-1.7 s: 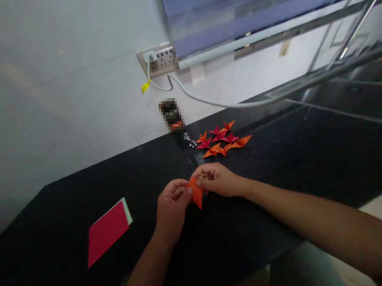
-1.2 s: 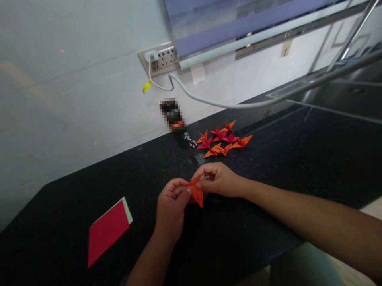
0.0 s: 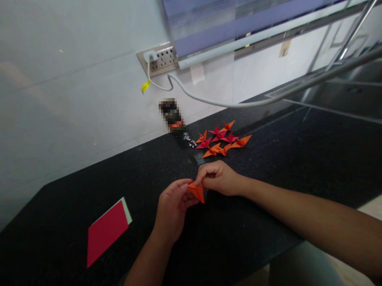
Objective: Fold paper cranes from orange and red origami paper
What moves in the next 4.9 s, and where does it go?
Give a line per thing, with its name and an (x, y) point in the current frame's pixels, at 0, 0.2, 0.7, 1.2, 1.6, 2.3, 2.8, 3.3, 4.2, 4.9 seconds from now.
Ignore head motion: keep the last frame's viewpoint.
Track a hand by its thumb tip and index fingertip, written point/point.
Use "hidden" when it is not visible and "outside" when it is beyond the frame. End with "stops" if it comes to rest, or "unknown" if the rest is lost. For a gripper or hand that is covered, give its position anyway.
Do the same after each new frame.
partly folded orange origami paper: (197, 191) (198, 193) (197, 191) (197, 191) (199, 195) (197, 179) (192, 181) stops
left hand: (188, 184)/(193, 181) (193, 185)/(195, 186) (194, 185)/(194, 184) (193, 186)/(196, 188) (195, 189)/(198, 193) (193, 186)/(187, 184) (199, 190)/(190, 182) (193, 183)/(195, 182) (195, 185)/(196, 182) (195, 184)/(197, 184)
right hand: (199, 182)/(198, 187) (198, 184)/(196, 189) (194, 189)/(198, 189) (194, 190)/(198, 191) (197, 190)/(202, 194) (199, 175)/(203, 180) (192, 183)/(197, 188) (193, 177)/(198, 183) (193, 186)/(194, 187) (193, 186)/(194, 188)

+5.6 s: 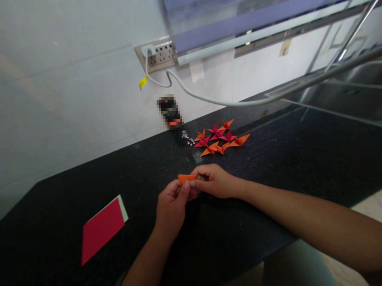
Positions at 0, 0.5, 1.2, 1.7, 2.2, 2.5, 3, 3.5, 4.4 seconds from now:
partly folded orange origami paper: (187, 180) (187, 181) (189, 184) (190, 188) (191, 189) (191, 188) (193, 192) (195, 191) (197, 194)
right hand: (190, 185)/(192, 186) (191, 184)/(194, 186) (192, 188)/(195, 187) (192, 189)/(196, 189) (194, 188)/(197, 190) (192, 187)/(193, 186) (193, 187)/(195, 185) (196, 183)/(196, 185) (199, 183)/(194, 190)

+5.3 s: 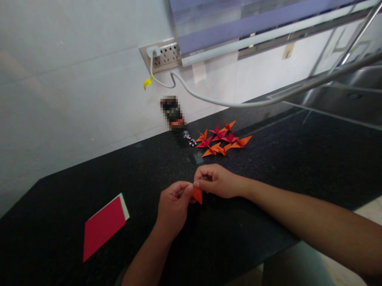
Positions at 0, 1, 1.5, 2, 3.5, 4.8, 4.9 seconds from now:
partly folded orange origami paper: (197, 194) (197, 187) (195, 177) (197, 185) (191, 182) stops
right hand: (195, 185)/(198, 187) (194, 179)/(200, 184) (193, 181)/(194, 176) (191, 187)/(199, 189) (193, 191)/(195, 186) (192, 186)/(197, 198) (192, 186)/(197, 197)

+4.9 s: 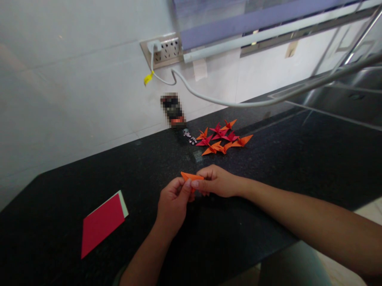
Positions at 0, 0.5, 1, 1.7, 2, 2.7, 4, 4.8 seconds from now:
partly folded orange origami paper: (192, 179) (188, 179) (187, 179) (184, 183) (184, 183) (188, 176) stops
left hand: (192, 181)/(194, 191) (188, 178)/(190, 189) (186, 178)/(190, 186) (189, 182)/(190, 188) (189, 183)/(190, 188) (186, 180)/(189, 180) (185, 178)/(188, 175) (190, 182)/(190, 179)
right hand: (191, 184)/(197, 195) (189, 187)/(200, 189) (190, 189)/(193, 186) (191, 178)/(192, 176) (191, 180)/(195, 178) (192, 174)/(197, 176) (190, 179)/(195, 182) (191, 174)/(198, 180)

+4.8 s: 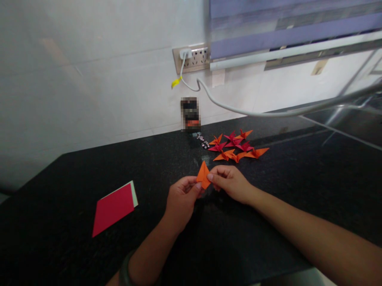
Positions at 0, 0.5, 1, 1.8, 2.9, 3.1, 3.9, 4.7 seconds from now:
left hand: (204, 183)/(203, 181) (201, 181)/(204, 177) (202, 181)/(206, 181) (204, 181)/(204, 173) (203, 180)/(209, 178) (199, 177)/(206, 176) (198, 177)/(204, 176) (200, 178)/(206, 180)
right hand: (206, 175)/(211, 183) (204, 185)/(208, 186) (204, 185)/(206, 178) (208, 177)/(207, 180) (209, 177)/(208, 176) (210, 179)/(205, 173) (211, 177)/(205, 177) (205, 177)/(207, 183)

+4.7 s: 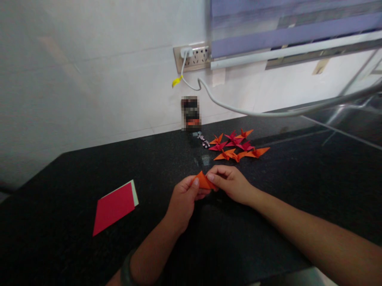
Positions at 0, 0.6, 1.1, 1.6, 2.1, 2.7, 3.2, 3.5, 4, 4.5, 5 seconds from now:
partly folded orange origami paper: (205, 182) (206, 183) (202, 179) (201, 183) (207, 192) (210, 182) (210, 188) (208, 188) (204, 187) (202, 186) (206, 191)
left hand: (201, 177)/(207, 180) (202, 178)/(208, 181) (199, 175)/(206, 177) (203, 180)/(206, 175) (207, 183)/(212, 180) (201, 176)/(209, 178) (211, 183)/(213, 184) (207, 181)/(210, 183) (206, 181)/(209, 179) (203, 180)/(206, 180) (206, 182)/(208, 186)
right hand: (206, 176)/(208, 182) (207, 176)/(207, 182) (209, 180)/(205, 182) (206, 190)/(203, 196) (208, 185)/(210, 176) (209, 176)/(211, 179) (208, 179)/(212, 183) (206, 182)/(208, 182) (204, 185)/(202, 181) (204, 182)/(203, 182) (205, 186)/(209, 187)

